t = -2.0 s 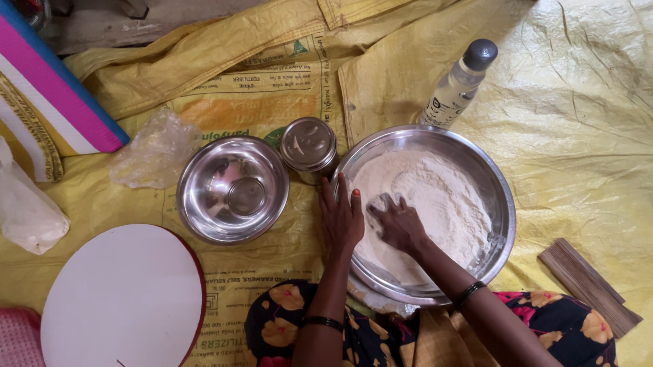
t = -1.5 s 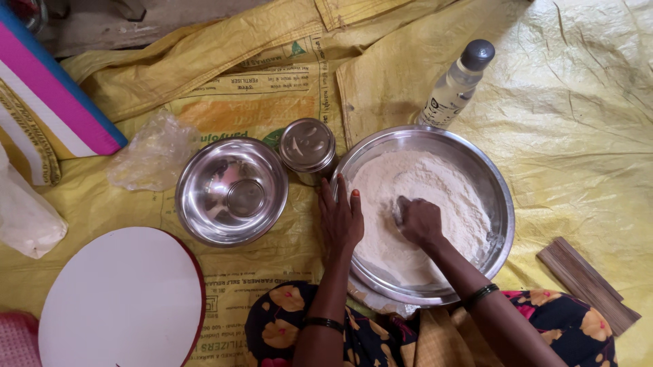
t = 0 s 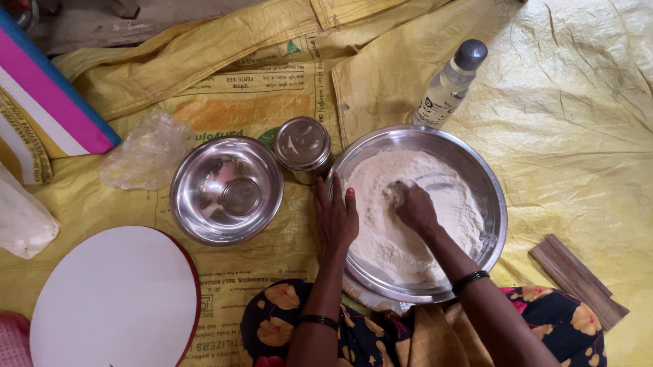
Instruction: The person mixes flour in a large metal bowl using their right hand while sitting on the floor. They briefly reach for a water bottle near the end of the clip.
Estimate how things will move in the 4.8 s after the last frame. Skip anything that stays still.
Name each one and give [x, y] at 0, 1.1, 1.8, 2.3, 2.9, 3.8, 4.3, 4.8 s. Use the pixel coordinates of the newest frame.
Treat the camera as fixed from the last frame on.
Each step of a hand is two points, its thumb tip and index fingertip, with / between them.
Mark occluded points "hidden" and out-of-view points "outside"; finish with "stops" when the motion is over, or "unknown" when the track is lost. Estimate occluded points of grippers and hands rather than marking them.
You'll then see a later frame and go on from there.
right hand: [400, 203]/[391, 188] [370, 170]/[361, 159] [366, 233]/[360, 216] [390, 199]/[387, 191] [363, 206]/[373, 182] [390, 188]/[397, 182] [377, 252]/[389, 206] [394, 228]/[382, 199]

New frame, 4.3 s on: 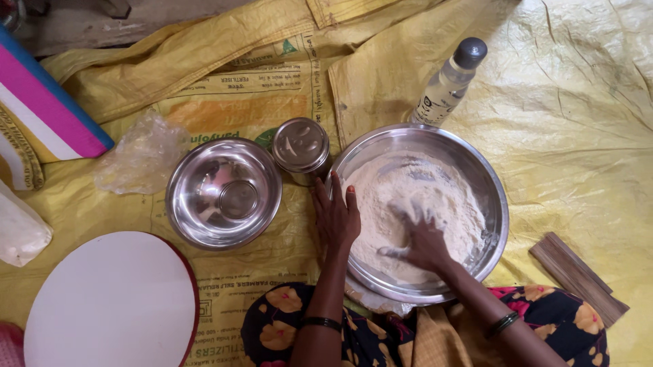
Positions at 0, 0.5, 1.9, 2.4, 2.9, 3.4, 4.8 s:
left hand: [352, 189]/[333, 172] [352, 189]/[334, 171] [348, 186]/[333, 170] [339, 182]/[333, 169] [324, 183]/[336, 179] [328, 184]/[337, 181] [334, 199]/[338, 183]
right hand: [379, 254]/[390, 207] [395, 229]/[382, 200] [396, 230]/[386, 201] [401, 200]/[407, 193] [347, 187]/[351, 176] [362, 246]/[352, 226] [346, 213]/[346, 197]

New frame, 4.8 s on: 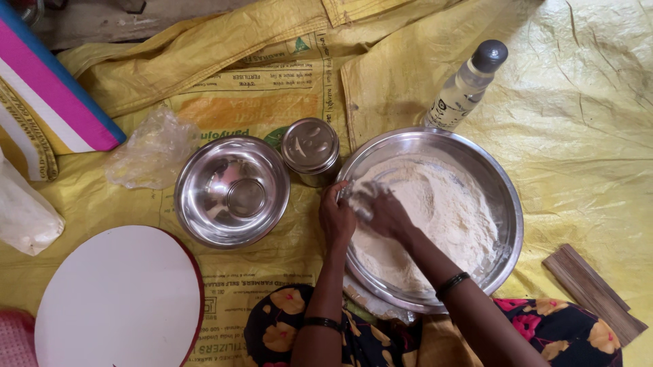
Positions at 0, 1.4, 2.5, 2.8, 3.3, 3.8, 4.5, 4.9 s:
right hand: [353, 214]/[353, 196] [355, 236]/[353, 215] [391, 212]/[381, 196] [400, 222]/[404, 218] [400, 277]/[385, 232] [396, 238]/[381, 210] [395, 226]/[398, 204] [362, 213]/[370, 187]

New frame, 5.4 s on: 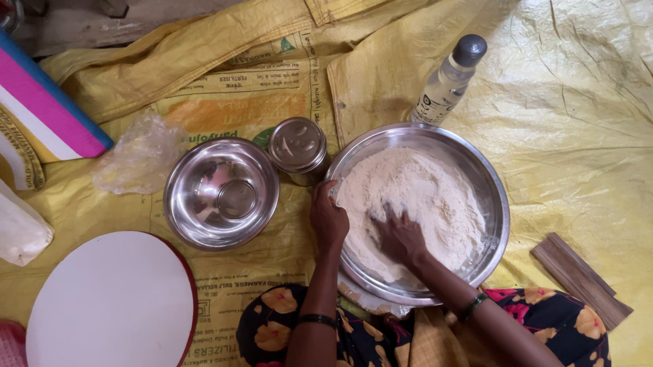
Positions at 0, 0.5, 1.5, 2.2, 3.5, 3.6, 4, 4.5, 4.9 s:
right hand: [371, 234]/[369, 214] [389, 212]/[387, 201] [396, 251]/[381, 226] [390, 215]/[397, 201] [360, 207]/[378, 174] [356, 227]/[367, 190] [390, 242]/[378, 224] [400, 208]/[399, 204] [359, 213]/[355, 194]

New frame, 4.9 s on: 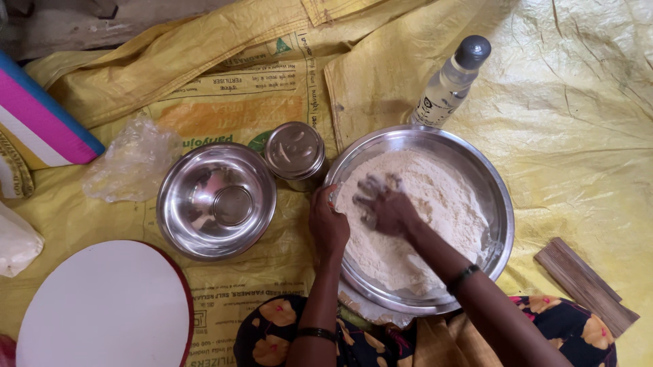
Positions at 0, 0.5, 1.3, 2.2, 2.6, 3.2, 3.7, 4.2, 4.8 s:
right hand: [360, 219]/[355, 199] [425, 191]/[431, 177] [436, 213]/[442, 198] [434, 234]/[438, 233] [438, 240]/[423, 237] [383, 247]/[373, 232] [380, 203]/[391, 181] [374, 232]/[371, 206] [389, 199]/[393, 187]

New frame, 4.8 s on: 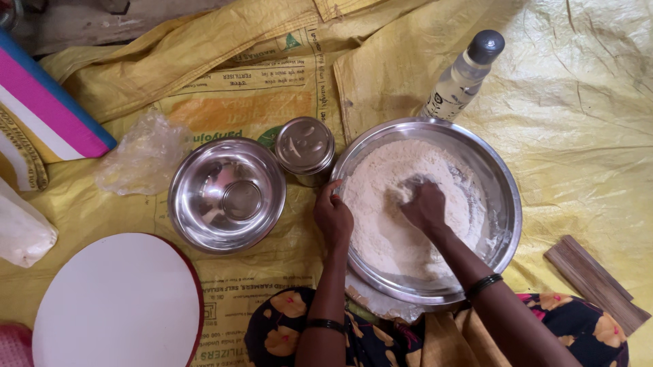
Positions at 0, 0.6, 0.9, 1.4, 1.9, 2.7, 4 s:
right hand: [397, 195]/[401, 183] [361, 245]/[355, 221] [384, 226]/[380, 207] [402, 210]/[398, 198] [422, 260]/[429, 192] [405, 221]/[402, 210] [360, 165]/[364, 160]

